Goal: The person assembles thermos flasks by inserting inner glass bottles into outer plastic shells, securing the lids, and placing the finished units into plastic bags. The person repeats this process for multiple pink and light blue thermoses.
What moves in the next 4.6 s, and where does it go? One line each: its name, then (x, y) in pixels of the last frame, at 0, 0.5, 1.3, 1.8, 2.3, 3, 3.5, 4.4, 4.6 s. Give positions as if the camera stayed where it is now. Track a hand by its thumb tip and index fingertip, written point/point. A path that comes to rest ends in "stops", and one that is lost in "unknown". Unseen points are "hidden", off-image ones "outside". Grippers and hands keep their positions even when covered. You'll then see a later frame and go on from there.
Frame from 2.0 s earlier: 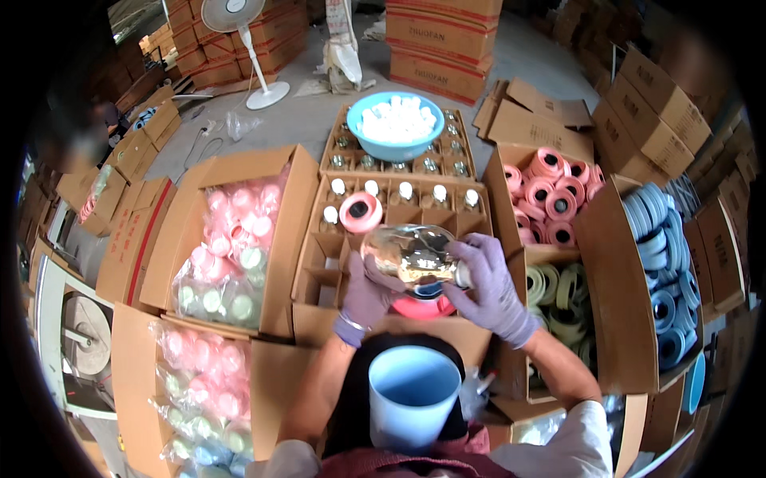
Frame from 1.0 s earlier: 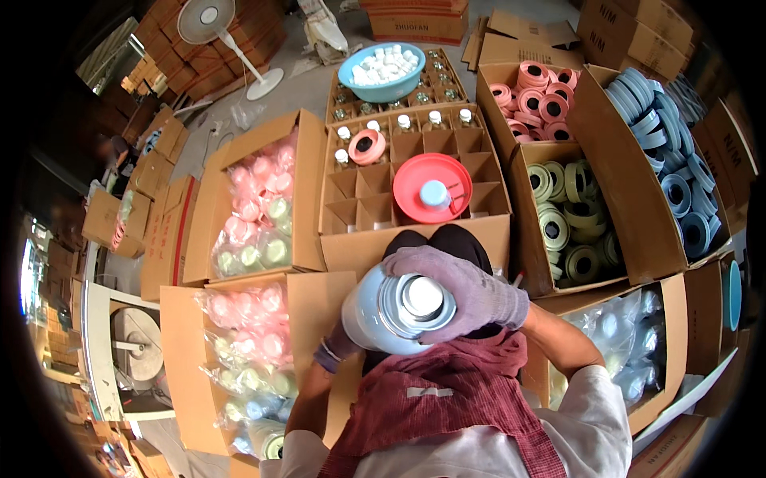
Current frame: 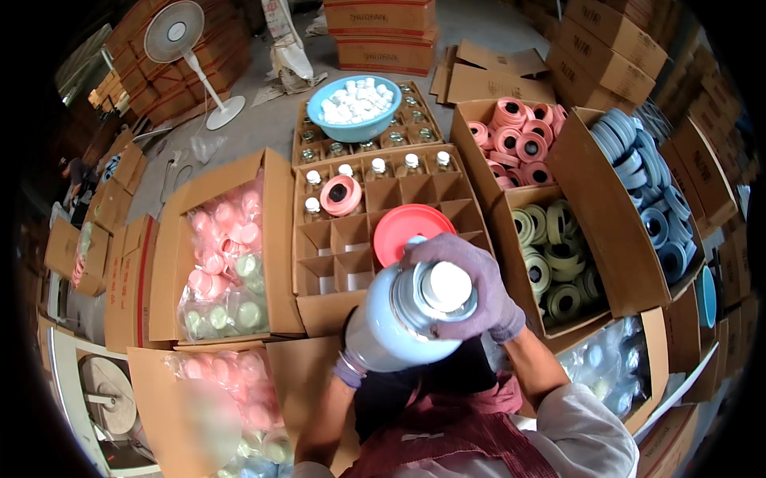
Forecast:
silver glass inner bottle: (438, 293) hidden hidden (415, 338) (415, 338) (415, 338) hidden hidden hidden
light blue thermos shell: (401, 319) (427, 365) (419, 362) (420, 370) (420, 370) (420, 370) (423, 382) (453, 391) (458, 370)
light blue base ring with black centre: hidden hidden hidden (542, 222) (429, 240) (398, 306) (419, 339) (505, 364) (521, 357)
left hand: (427, 326)/(410, 277) (427, 329)/(408, 325) (403, 331)/(398, 330) (519, 273)/(499, 205) (434, 281)/(414, 240) (394, 339)/(395, 297) (417, 372)/(420, 334) (409, 377)/(415, 373) (426, 371)/(427, 355)
right hand: (431, 328)/(416, 259) (478, 380)/(479, 371) (626, 206)/(627, 191) (573, 215)/(573, 190) (470, 248)/(443, 274) (438, 283)/(437, 298) (425, 310)/(408, 315) (515, 367)/(485, 338) (518, 324)/(491, 325)

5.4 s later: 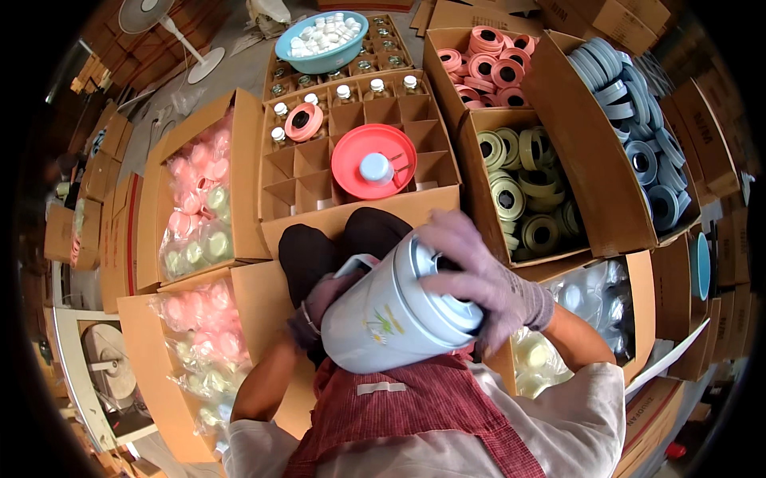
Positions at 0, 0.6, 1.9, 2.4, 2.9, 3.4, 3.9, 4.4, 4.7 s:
light blue thermos shell: (389, 311) (395, 282) (398, 274) (388, 295) (378, 273) (304, 217) (268, 157) (305, 233) (369, 294)
light blue base ring with black centre: (445, 282) (465, 270) (466, 253) (444, 255) (436, 246) (292, 152) (223, 122) (296, 221) (377, 353)
light blue cup cap: (376, 168) (376, 168) (376, 168) (376, 168) (376, 168) (377, 166) (368, 195) (363, 213) (360, 226)
left hand: (364, 286)/(368, 275) (352, 252)/(355, 253) (345, 258)/(349, 247) (348, 290)/(353, 281) (322, 247)/(330, 252) (290, 238)/(289, 220) (305, 199)/(295, 182) (322, 211)/(310, 189) (337, 260)/(327, 225)
right hand: (476, 359)/(423, 278) (468, 278)/(458, 221) (463, 247)/(448, 208) (444, 279)/(416, 215) (426, 258)/(406, 199) (379, 190)/(366, 167) (371, 224)/(368, 191) (373, 173)/(342, 174) (359, 198)/(346, 197)

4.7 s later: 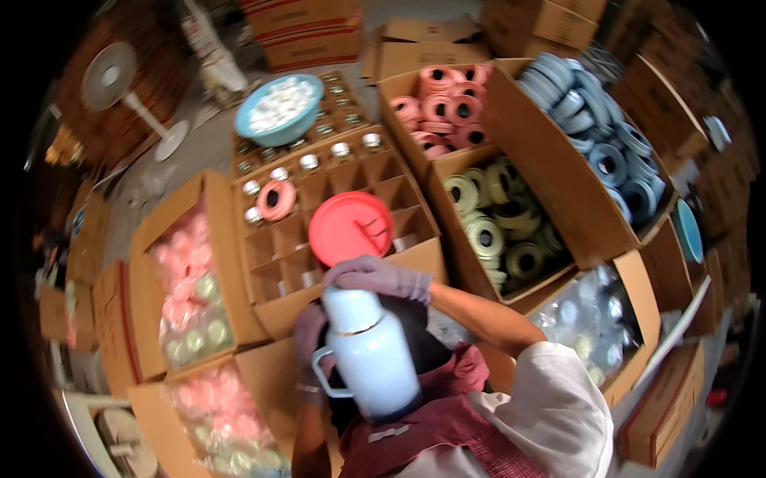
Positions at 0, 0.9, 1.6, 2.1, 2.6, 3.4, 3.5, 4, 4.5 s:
light blue thermos shell: (373, 364) (332, 373) (362, 378) (357, 375) (370, 362) (370, 362) (370, 362) (391, 372) (523, 363)
light blue base ring with black centre: (393, 412) (370, 416) (386, 413) (391, 409) (394, 406) (394, 406) (394, 406) hidden hidden
light blue cup cap: (352, 308) (285, 307) (312, 315) (305, 308) (341, 304) (341, 304) (341, 304) (348, 313) (562, 297)
clear plastic bag: hidden hidden (553, 328) (586, 295) (340, 211) (332, 270) (338, 302) (374, 349) (528, 347)
left hand: (337, 341)/(320, 308) (250, 321)/(247, 307) (302, 308)/(302, 293) (272, 253)/(292, 248) (304, 212)/(315, 202) (304, 282)/(301, 266) (292, 327)/(295, 312) (386, 436)/(391, 420) (502, 443)/(515, 426)
right hand: (346, 282)/(333, 282) (469, 290)/(470, 279) (594, 320)/(594, 329) (547, 293)/(542, 289) (327, 158)/(317, 159) (385, 240)/(385, 243) (387, 279)/(387, 278) (456, 390)/(449, 381) (556, 343)/(555, 327)

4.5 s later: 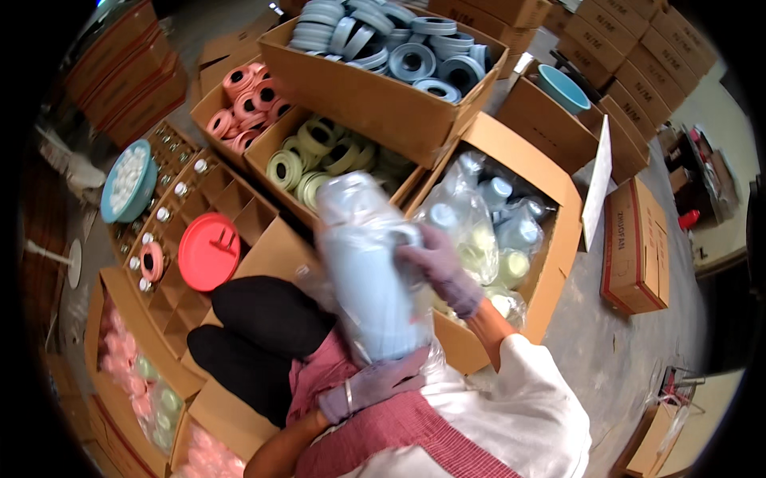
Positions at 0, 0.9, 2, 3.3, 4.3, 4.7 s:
clear plastic bag: (373, 269) (502, 225) (513, 226) hidden hidden hidden
silver glass inner bottle: (201, 168) (201, 168) (201, 168) (201, 168) (190, 172) (140, 272)
left hand: (418, 378)/(426, 354) (325, 307)/(327, 297) (384, 257)/(380, 241) (189, 337)/(204, 330) (186, 286)/(186, 276) (116, 297)/(90, 274)
right hand: (398, 249)/(394, 234) (483, 219)/(489, 211) (449, 203)/(457, 178) (220, 272)/(206, 247) (210, 146)/(211, 142) (190, 249)/(195, 271)

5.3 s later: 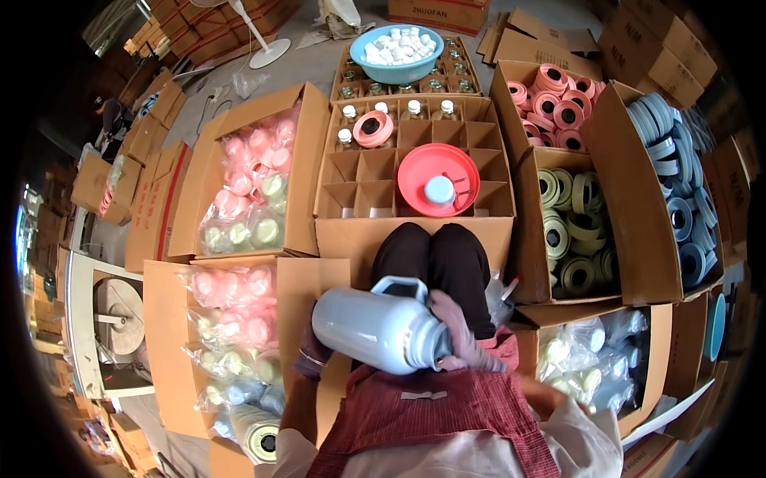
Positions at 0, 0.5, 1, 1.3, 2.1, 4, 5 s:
light blue thermos shell: (373, 330) (387, 255) (395, 220) (387, 243) (395, 305) (401, 306) (414, 320)
silver glass inner bottle: (412, 187) (436, 243) (429, 175) (413, 212) hidden (400, 269) hidden
light blue base ring with black centre: hidden hidden hidden hidden hidden (424, 196) (424, 266)
left hand: (331, 317)/(333, 300) (409, 275)/(397, 226) (403, 258)/(393, 229) (394, 257)/(387, 231) (389, 264)/(382, 257) (415, 243)/(419, 189) (401, 236)/(409, 218)
right hand: (428, 368)/(432, 310) (416, 279)/(427, 195) (393, 186)/(409, 134) (383, 230)/(373, 161) (657, 208)/(663, 199) (434, 189)/(421, 205) (437, 314)/(424, 279)

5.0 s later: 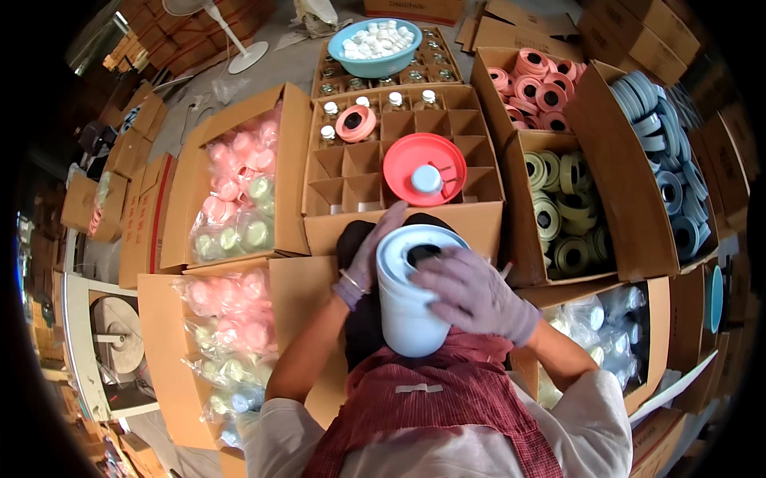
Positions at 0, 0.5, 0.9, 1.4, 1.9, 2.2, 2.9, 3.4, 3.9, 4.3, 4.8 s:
light blue thermos shell: (415, 308) (470, 327) (469, 305) (466, 297) (450, 302) (463, 287) (443, 300) (444, 270) (298, 239) (335, 157) (347, 162)
light blue cup cap: (426, 180) (426, 180) (426, 180) (426, 180) (426, 180) (426, 180) (426, 180) (426, 180) (417, 182) (404, 214) (412, 218)
light blue base ring with black centre: (421, 255) (521, 324) (522, 305) (524, 304) (510, 287) (521, 293) (497, 264) (500, 256) (281, 177) (294, 123) (302, 126)
left hand: (396, 226)/(403, 209) (439, 315)/(446, 308) (432, 293)/(441, 277) (429, 289)/(441, 273) (413, 285)/(420, 272) (431, 281)/(440, 269) (406, 279)/(409, 272) (389, 257)/(397, 243) (268, 264)/(282, 248) (365, 212)/(344, 192) (342, 212)/(354, 193)
right hand: (438, 301)/(422, 266) (519, 285)/(500, 282) (516, 273)/(501, 259) (521, 249)/(499, 252) (527, 261)/(507, 240) (519, 245)/(498, 246) (504, 284)/(492, 227) (511, 222)/(489, 204) (426, 193)/(420, 176) (411, 245)/(417, 203) (434, 216)/(414, 219)

